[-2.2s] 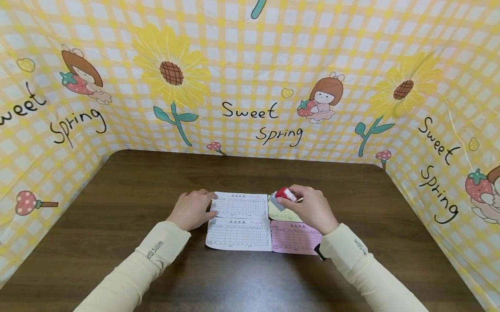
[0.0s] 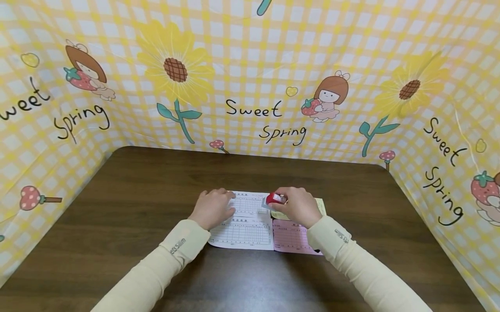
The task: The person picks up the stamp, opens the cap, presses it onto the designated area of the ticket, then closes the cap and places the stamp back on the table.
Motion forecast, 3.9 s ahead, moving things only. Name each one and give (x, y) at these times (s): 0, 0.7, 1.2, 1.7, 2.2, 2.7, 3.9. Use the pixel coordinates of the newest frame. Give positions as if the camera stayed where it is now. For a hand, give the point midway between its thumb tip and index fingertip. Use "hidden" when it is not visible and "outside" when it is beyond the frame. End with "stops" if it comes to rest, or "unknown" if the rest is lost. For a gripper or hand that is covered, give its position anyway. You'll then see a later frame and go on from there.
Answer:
red and gray stamp: (273, 201) (270, 202) (268, 203) (266, 205) stops
right hand: (263, 202) (260, 203) (259, 204) (257, 206) stops

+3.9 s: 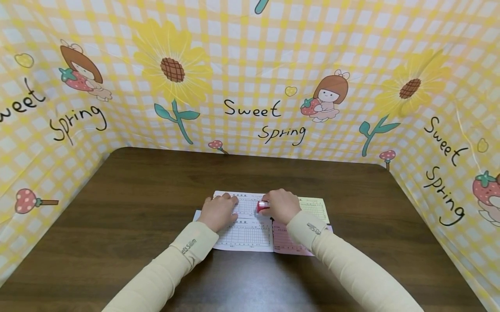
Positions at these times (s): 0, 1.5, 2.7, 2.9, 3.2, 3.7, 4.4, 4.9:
red and gray stamp: (263, 207) (263, 207) (265, 206) (266, 206) (266, 208) (268, 210) (269, 216) (269, 223)
left hand: (230, 208) (228, 208) (231, 211) (231, 212) (232, 212) (231, 214) (231, 218) (233, 222)
right hand: (253, 208) (254, 208) (256, 205) (256, 205) (256, 208) (257, 211) (258, 217) (259, 224)

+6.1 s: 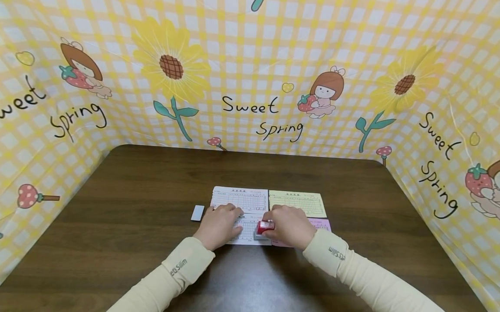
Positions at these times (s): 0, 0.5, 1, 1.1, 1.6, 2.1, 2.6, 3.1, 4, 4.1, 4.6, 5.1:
red and gray stamp: (265, 229) (265, 231) (265, 231) (265, 231) (264, 231) (264, 232) (264, 232) (263, 233) (267, 227) (268, 226) (278, 222) (289, 222)
left hand: (233, 221) (233, 222) (233, 224) (233, 224) (234, 225) (234, 225) (234, 225) (234, 225) (235, 225) (236, 224) (245, 222) (255, 222)
right hand: (255, 229) (255, 232) (256, 232) (256, 232) (255, 233) (254, 234) (254, 233) (255, 235) (258, 228) (259, 226) (270, 223) (280, 225)

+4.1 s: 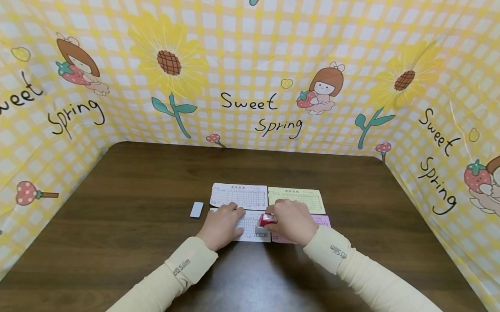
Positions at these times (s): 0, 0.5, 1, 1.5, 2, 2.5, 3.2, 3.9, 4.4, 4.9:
red and gray stamp: (266, 223) (277, 218) (288, 218) (296, 221) (303, 223) (308, 224) (315, 226) (320, 227) (323, 227) (324, 228)
left hand: (235, 221) (244, 219) (253, 219) (261, 219) (266, 222) (270, 222) (275, 223) (278, 226) stops
right hand: (258, 223) (269, 220) (278, 222) (287, 225) (294, 225) (299, 226) (306, 229) (311, 229) stops

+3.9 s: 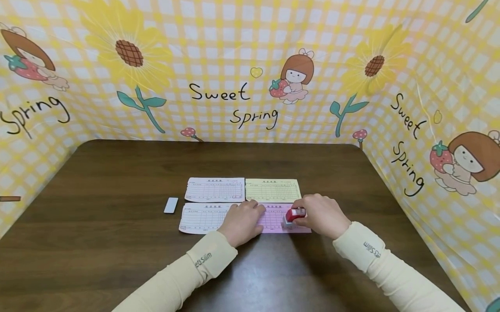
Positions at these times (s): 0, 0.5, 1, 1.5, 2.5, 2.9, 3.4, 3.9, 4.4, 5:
red and gray stamp: (294, 217) (296, 217) (298, 218) (301, 218) (303, 219) stops
right hand: (285, 219) (286, 221) (288, 221) (291, 220) stops

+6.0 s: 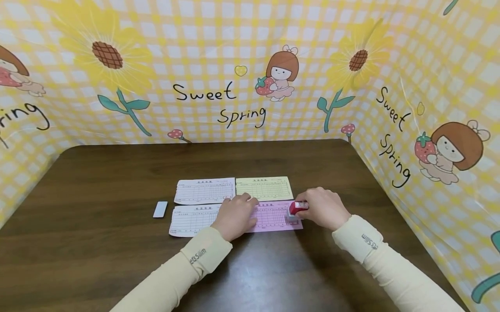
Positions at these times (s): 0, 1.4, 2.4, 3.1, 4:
red and gray stamp: (297, 211) (299, 200) (296, 195) (295, 190) (291, 188)
left hand: (248, 210) (245, 204) (242, 201) (243, 198) (244, 197)
right hand: (287, 213) (288, 203) (285, 197) (284, 193) (281, 189)

